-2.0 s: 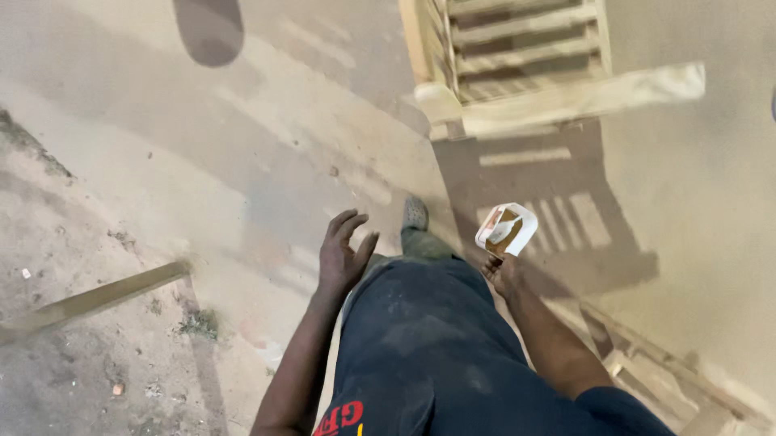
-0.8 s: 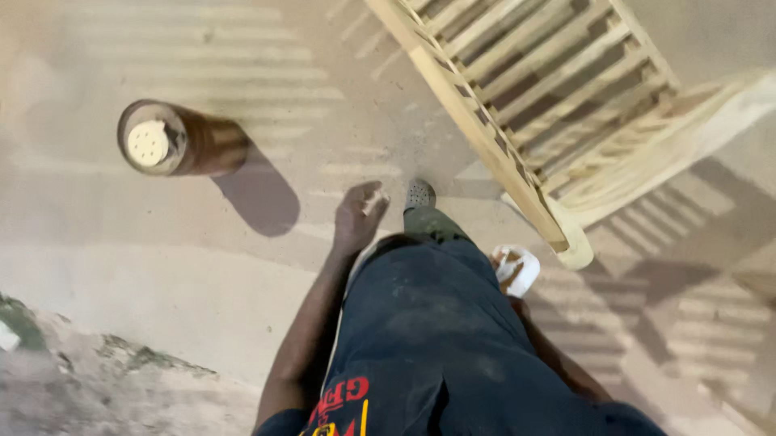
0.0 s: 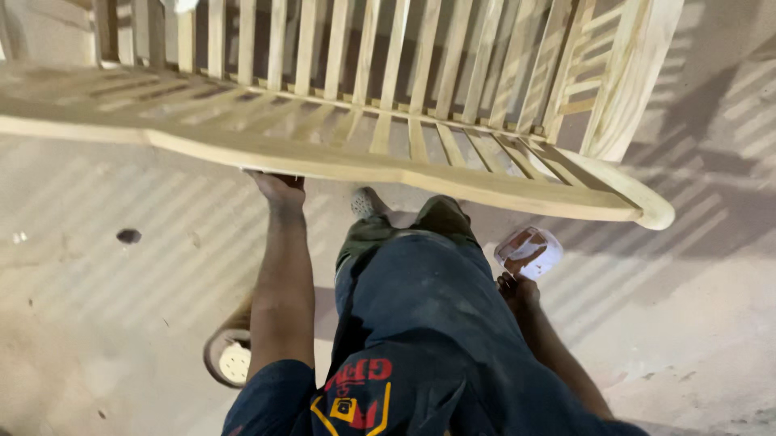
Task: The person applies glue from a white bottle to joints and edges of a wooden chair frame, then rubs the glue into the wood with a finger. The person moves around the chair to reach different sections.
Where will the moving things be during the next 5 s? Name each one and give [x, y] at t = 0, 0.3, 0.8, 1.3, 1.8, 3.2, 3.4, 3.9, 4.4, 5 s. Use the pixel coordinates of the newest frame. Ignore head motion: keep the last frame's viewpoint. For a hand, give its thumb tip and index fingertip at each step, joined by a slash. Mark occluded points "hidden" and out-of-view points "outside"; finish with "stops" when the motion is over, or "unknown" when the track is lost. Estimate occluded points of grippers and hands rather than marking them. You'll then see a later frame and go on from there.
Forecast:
wooden slatted chair frame: [364, 109] [365, 103] [355, 113] [347, 112] [357, 56] [347, 18] [352, 10] [352, 28] [390, 44] [377, 29]
white plastic tub of brown filler: [529, 252] [510, 254] [504, 258] [488, 262] [474, 247] [463, 265] [458, 272] [440, 315] [481, 288] [504, 253]
left hand: [235, 142]/[272, 129] [237, 129]/[265, 115] [290, 127]/[285, 107] [268, 130]/[281, 135] outside outside outside outside outside outside
right hand: [513, 261]/[503, 262] [493, 262]/[489, 258] [485, 264]/[479, 260] [469, 268]/[461, 264] [456, 248]/[453, 242] [448, 260]/[445, 255] [441, 270]/[437, 264] [425, 313]/[419, 306] [479, 249]/[471, 246] [469, 208]/[459, 210]

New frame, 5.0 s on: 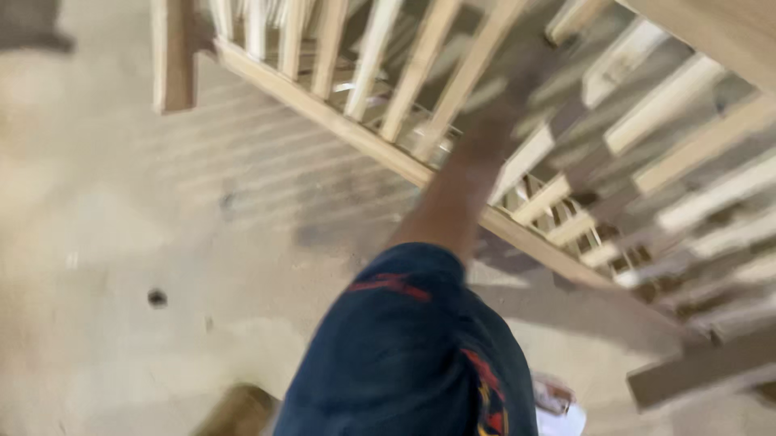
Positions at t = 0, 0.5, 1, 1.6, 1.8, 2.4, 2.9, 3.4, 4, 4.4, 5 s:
wooden slatted chair frame: [509, 133] [491, 148] [486, 131] [484, 118] [495, 121] [505, 58] [505, 58] [563, 124] [551, 153] [557, 165] [561, 194]
white plastic tub of brown filler: [557, 408] [513, 433] outside [497, 411] [491, 408] [468, 411] outside outside outside outside outside
left hand: [600, 11]/[565, 23] [614, 25]/[593, 35] [616, 14]/[589, 28] [605, 14]/[570, 24] [607, 32]/[582, 22] [531, 160]/[507, 128] [630, 323]/[645, 295] [706, 338]/[686, 303] [659, 348]/[643, 330] [720, 317]/[701, 301] outside/[754, 242]
right hand: [534, 342]/[524, 340] [505, 416]/[500, 415] [505, 435]/[502, 429] [486, 401]/[483, 394] [485, 394]/[482, 388] [463, 401]/[465, 394] outside outside outside outside outside

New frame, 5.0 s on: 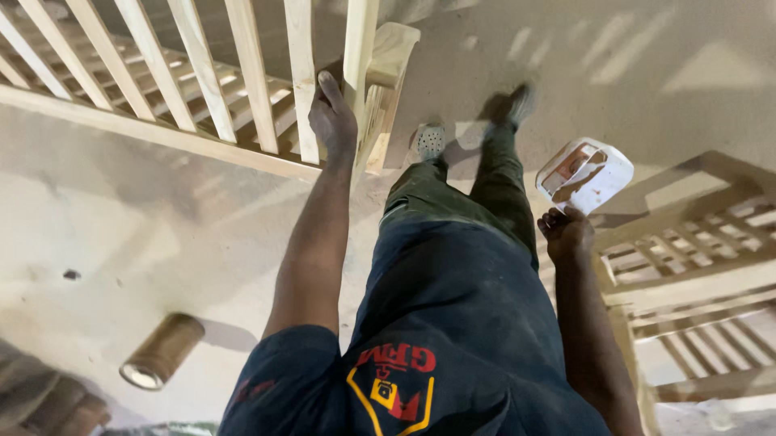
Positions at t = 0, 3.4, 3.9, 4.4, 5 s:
wooden slatted chair frame: [218, 79] [286, 81] stops
white plastic tub of brown filler: [583, 176] outside stops
white glue bottle: hidden outside [435, 21] [369, 116] [316, 107]
right hand: [569, 201]/[560, 199] outside [451, 3]/outside [405, 86]/[373, 44] [452, 50]/[447, 26]

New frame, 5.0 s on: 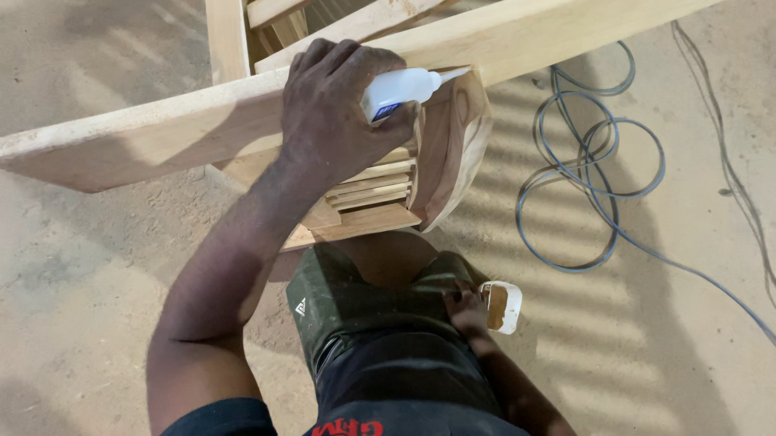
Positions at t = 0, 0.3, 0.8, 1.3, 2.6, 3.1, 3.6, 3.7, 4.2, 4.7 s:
white glue bottle: [400, 92] [407, 88] [402, 89] [393, 96] [384, 99] outside outside outside outside outside
left hand: [403, 104]/[393, 68] [408, 101]/[403, 64] [401, 103]/[397, 67] [395, 111]/[388, 73] [385, 109]/[379, 73] outside [303, 9]/outside [303, 11]/outside [327, 9]/outside [336, 10]/outside
right hand: [440, 289]/[455, 273] [441, 288]/[455, 273] [442, 288]/[455, 274] [442, 287]/[455, 274] [442, 287]/[454, 273] [488, 298]/[487, 300] [477, 302]/[477, 304] [477, 304]/[477, 306] [516, 253]/[512, 247] [498, 82]/[509, 86]

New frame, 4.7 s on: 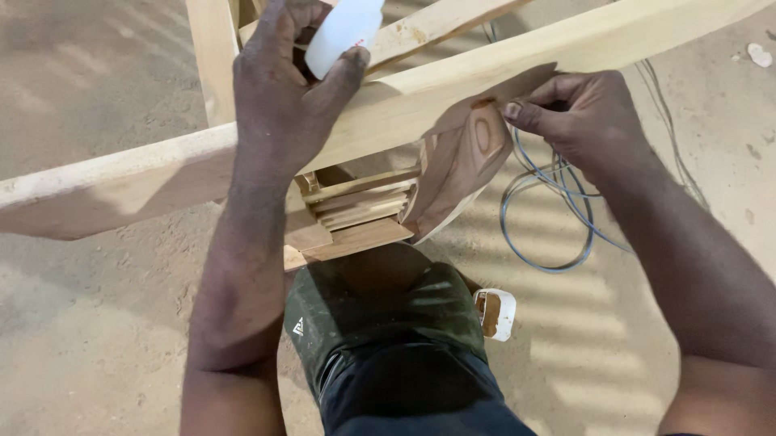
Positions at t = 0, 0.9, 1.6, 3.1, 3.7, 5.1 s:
left hand: [360, 50]/[328, 11] [361, 55]/[334, 29] stops
right hand: [509, 112]/[516, 115] [532, 112]/[532, 90] [521, 140]/[520, 108] [362, 201]/[386, 161] [523, 141]/[493, 111] [391, 180]/[426, 136]

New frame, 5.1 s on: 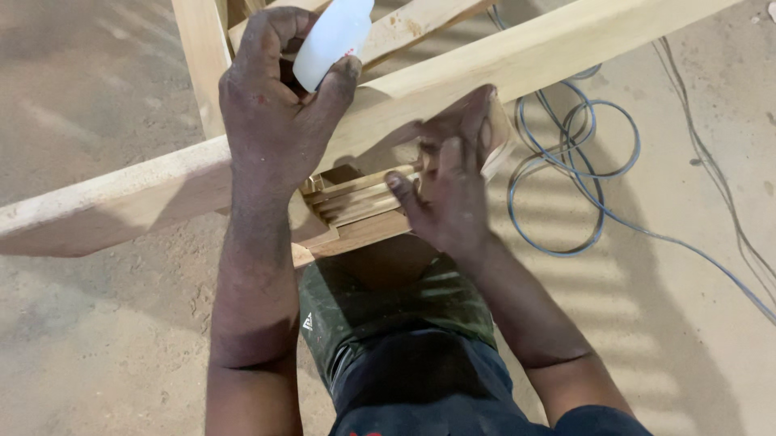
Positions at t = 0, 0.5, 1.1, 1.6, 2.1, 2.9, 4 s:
white glue bottle: [332, 42] [332, 43] [336, 44] [334, 44] [335, 43] [333, 45] [343, 60]
left hand: [346, 59]/[314, 35] [346, 59]/[314, 39] [348, 60]/[317, 37] [353, 59]/[315, 32] [352, 59]/[316, 32] [349, 58]/[314, 32] [353, 82]/[324, 52]
right hand: [388, 181]/[422, 134] [440, 194]/[466, 159] [544, 168]/[561, 154] [551, 161]/[571, 140] [527, 142]/[535, 118] [546, 160]/[517, 110] [462, 261]/[465, 248]

